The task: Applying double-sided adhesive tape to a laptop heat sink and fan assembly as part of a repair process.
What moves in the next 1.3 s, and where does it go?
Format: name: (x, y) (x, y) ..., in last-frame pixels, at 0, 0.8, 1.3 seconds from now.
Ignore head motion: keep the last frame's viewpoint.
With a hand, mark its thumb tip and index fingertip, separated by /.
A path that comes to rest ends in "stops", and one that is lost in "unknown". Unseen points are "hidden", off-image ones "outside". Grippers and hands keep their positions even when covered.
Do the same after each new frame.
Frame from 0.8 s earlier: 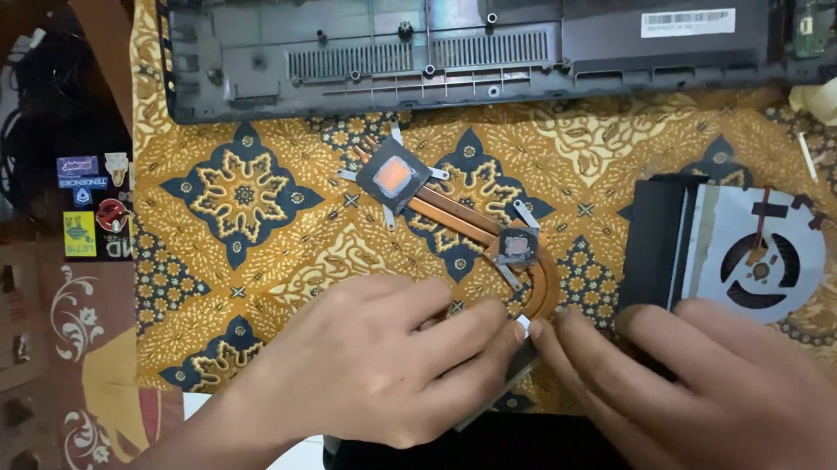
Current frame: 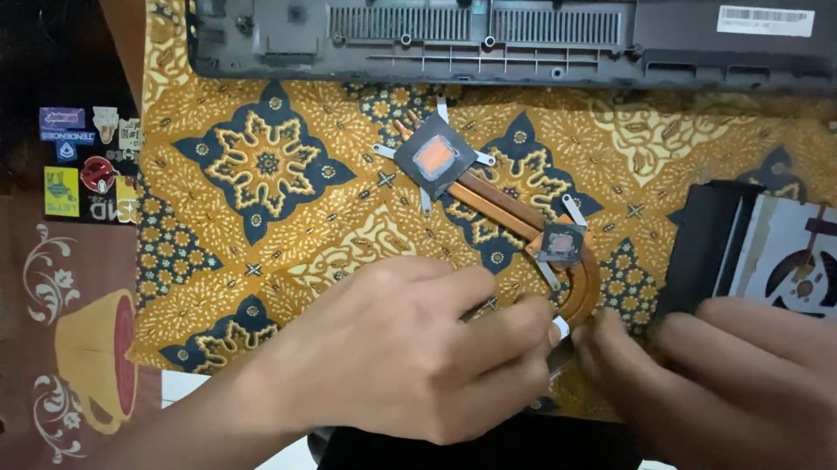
right hand: (590, 435)/(604, 339) (602, 410)/(603, 327) (606, 412)/(604, 332)

